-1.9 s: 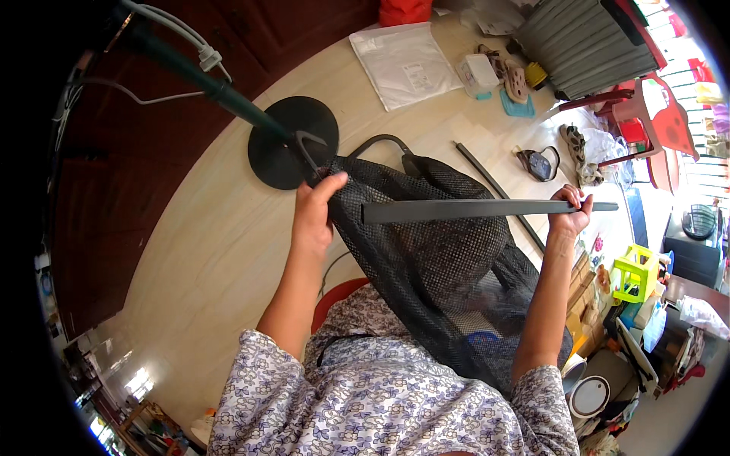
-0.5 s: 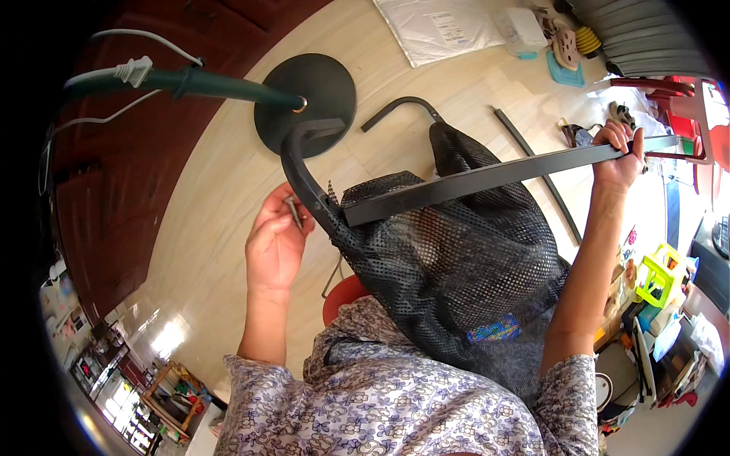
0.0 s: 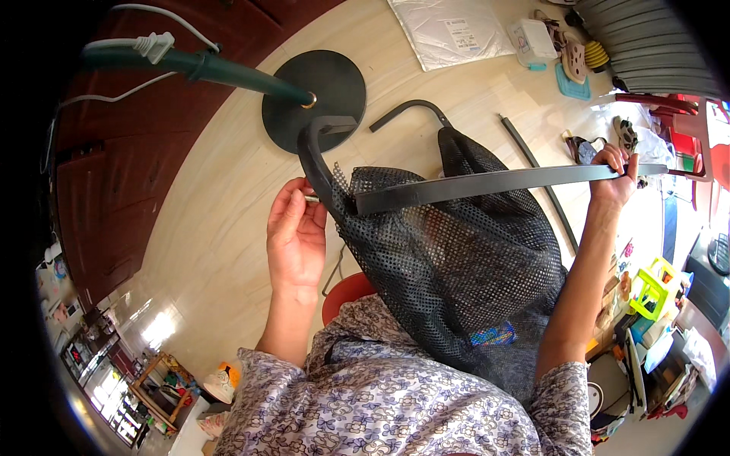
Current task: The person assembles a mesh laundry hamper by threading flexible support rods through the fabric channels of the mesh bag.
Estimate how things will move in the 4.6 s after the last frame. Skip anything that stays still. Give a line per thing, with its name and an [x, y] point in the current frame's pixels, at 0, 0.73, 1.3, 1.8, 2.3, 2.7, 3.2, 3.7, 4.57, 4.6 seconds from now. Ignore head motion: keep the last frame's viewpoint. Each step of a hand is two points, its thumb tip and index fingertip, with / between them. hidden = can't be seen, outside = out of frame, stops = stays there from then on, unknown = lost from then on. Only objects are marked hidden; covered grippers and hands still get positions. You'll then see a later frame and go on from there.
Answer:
black mesh fabric on curved tube frame: [459, 260] [459, 258] [465, 256] [471, 265] [483, 270] [482, 269] [486, 264] stops
long black metal support bar: [525, 178] [555, 127] [609, 118] [558, 126] [543, 150] [522, 172] [526, 165] [551, 123] [568, 171] [568, 169]
silver bolt: [310, 198] [314, 196] [316, 195] [333, 237] [377, 293] [377, 304] [391, 320] [406, 335] [372, 303] [370, 306]
left hand: [293, 194]/[302, 181] [306, 194]/[320, 192] [302, 186]/[321, 183] [355, 225]/[338, 230] [397, 280]/[379, 286] [400, 292]/[380, 299] [399, 307]/[392, 313] [404, 331]/[403, 322] [352, 294]/[370, 299] [356, 299]/[373, 304]
right hand: [637, 154]/[627, 161] [673, 149]/[655, 150] [703, 123]/[674, 119] [682, 136]/[665, 138] [662, 158]/[648, 162] [634, 155]/[622, 163] [635, 120]/[624, 127] [674, 120]/[661, 125] [690, 156]/[675, 162] [693, 157]/[678, 163]

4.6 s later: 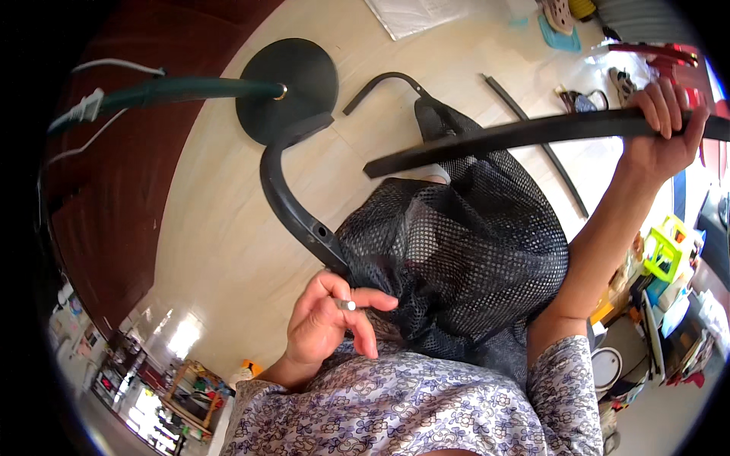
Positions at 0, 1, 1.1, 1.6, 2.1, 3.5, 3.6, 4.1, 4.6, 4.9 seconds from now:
black mesh fabric on curved tube frame: [462, 246] [471, 299] [470, 310] [478, 307] [477, 301] [529, 305] [529, 305] [538, 299] [531, 289] [532, 291]
long black metal support bar: [559, 129] [550, 227] [530, 228] [543, 210] [549, 214] [563, 211] [568, 208] [569, 220] stops
silver bolt: [344, 304] [420, 293] [422, 293] [379, 271] [348, 213] [336, 215] [334, 213] [333, 221] [339, 216] [357, 201]
left hand: [326, 299]/[349, 301] [397, 287]/[413, 290] [398, 287]/[415, 289] [354, 268]/[370, 267] [329, 216]/[339, 212] [317, 222]/[338, 178] [317, 217]/[336, 173] [321, 218]/[342, 159] [316, 229]/[344, 171] [313, 224]/[357, 181]
right hand: [704, 112]/[687, 118] [483, 206]/[465, 182] [465, 212]/[454, 187] [437, 238]/[447, 231] [434, 237]/[446, 231] [419, 241]/[431, 235] [419, 241]/[429, 236] [417, 242]/[425, 236] stops

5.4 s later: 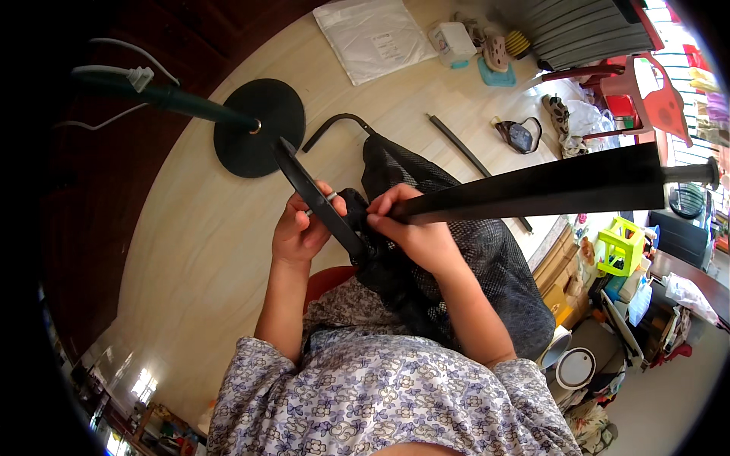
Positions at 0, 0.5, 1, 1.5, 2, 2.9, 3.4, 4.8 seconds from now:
black mesh fabric on curved tube frame: [470, 253] [436, 247] [431, 242] [428, 242] [429, 242] [432, 234] [431, 233] [404, 272]
long black metal support bar: [502, 196] [533, 123] [496, 149] [484, 139] [489, 140] [504, 131] [493, 153] [497, 188]
silver bolt: [330, 197] [332, 197] [338, 196] [342, 195] [346, 194] hidden hidden hidden
left hand: [294, 218]/[327, 187] [302, 218]/[325, 192] [308, 205]/[332, 184] [307, 201]/[352, 182] [305, 200]/[355, 175] [301, 205]/[336, 179] [263, 197]/[286, 176] [384, 144]/[370, 152]
right hand: [371, 217]/[384, 213] [619, 127]/[603, 123] [578, 112]/[570, 117] [568, 98]/[559, 103] [572, 92]/[564, 98] [580, 112]/[574, 117] [567, 142]/[563, 149] [552, 206]/[548, 210]

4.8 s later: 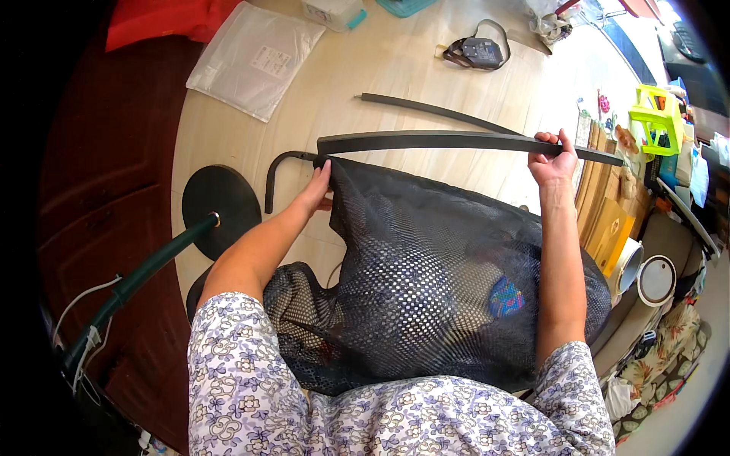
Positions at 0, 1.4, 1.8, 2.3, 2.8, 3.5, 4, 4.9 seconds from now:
black mesh fabric on curved tube frame: [422, 279] [421, 275] [473, 269] [603, 338] [697, 348] [657, 390] [472, 233] [393, 261]
long black metal support bar: [479, 140] [491, 155] [496, 77] [490, 50] [489, 89] [496, 83] [442, 85] [438, 84]
left hand: [327, 163]/[326, 172] [287, 176]/[309, 161] [299, 157]/[309, 146] [252, 148]/[271, 114] [297, 157]/[272, 156] [258, 178]/[259, 164] [259, 161]/[256, 163] [296, 193]/[284, 199]
right hand: [561, 130]/[558, 140] [549, 151]/[544, 158] [568, 79]/[562, 85] [576, 45]/[564, 51] [567, 87]/[556, 93] [576, 98]/[560, 97] [520, 62]/[508, 70] [491, 50]/[482, 60]

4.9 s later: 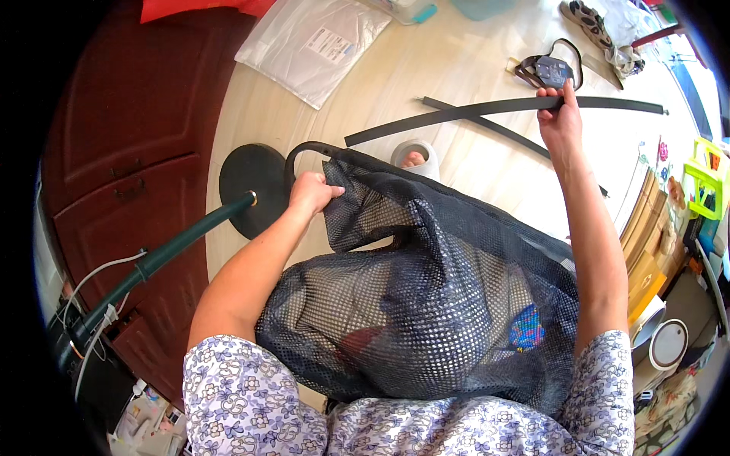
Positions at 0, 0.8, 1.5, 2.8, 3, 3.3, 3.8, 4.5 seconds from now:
black mesh fabric on curved tube frame: [428, 291] [427, 287] [432, 290] [416, 283] [410, 283] [399, 291] [418, 311] [446, 299]
long black metal support bar: [508, 106] [441, 42] [403, 55] [496, 31] [530, 40] [588, 43] [665, 252] hidden
left hand: [341, 192]/[327, 196] [352, 166]/[352, 169] [351, 187]/[343, 190] [287, 187]/[287, 206] [277, 264]/[279, 274] [254, 294]/[269, 255] [247, 305]/[268, 249] [269, 273]/[283, 247]
right hand: [570, 82]/[559, 90] outside/[468, 1] outside [552, 4]/[534, 1] [620, 36]/[601, 26] [707, 98]/[684, 66] unknown

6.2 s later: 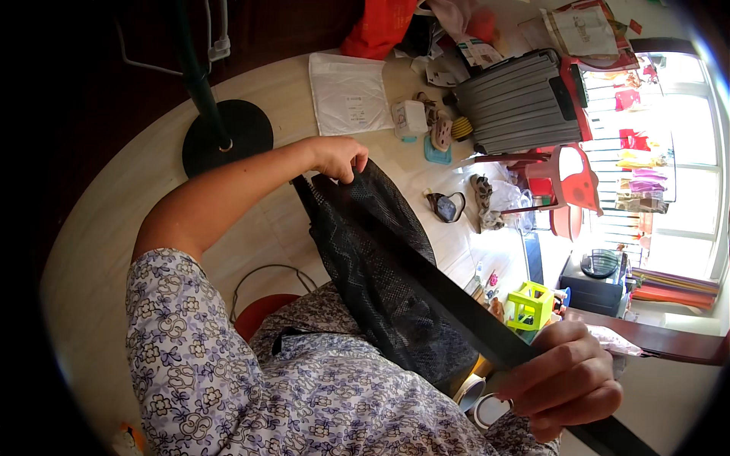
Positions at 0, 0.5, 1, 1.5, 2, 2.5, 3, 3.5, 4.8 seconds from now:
black mesh fabric on curved tube frame: [388, 274] [388, 275] [387, 275] [396, 271] [392, 269] [389, 264] [381, 265] [386, 259] [384, 280]
long black metal support bar: [462, 308] [456, 313] [468, 314] outside [465, 66] outside [137, 161] [198, 345] [226, 325]
left hand: [343, 181]/[354, 171] [335, 175]/[349, 167] [333, 173]/[339, 166] [344, 177]/[344, 173] [328, 177]/[329, 172] [336, 159]/[338, 158] [335, 168]/[336, 162] [328, 164]/[337, 156] [336, 177]/[332, 157]
right hand: [527, 431]/[558, 411] [527, 428]/[547, 424] [521, 430]/[566, 419] [427, 66]/[437, 29] [477, 14]/[476, 23] [368, 46]/[385, 14] [262, 298]/[277, 202] [183, 375]/[181, 372] [202, 396]/[178, 380]

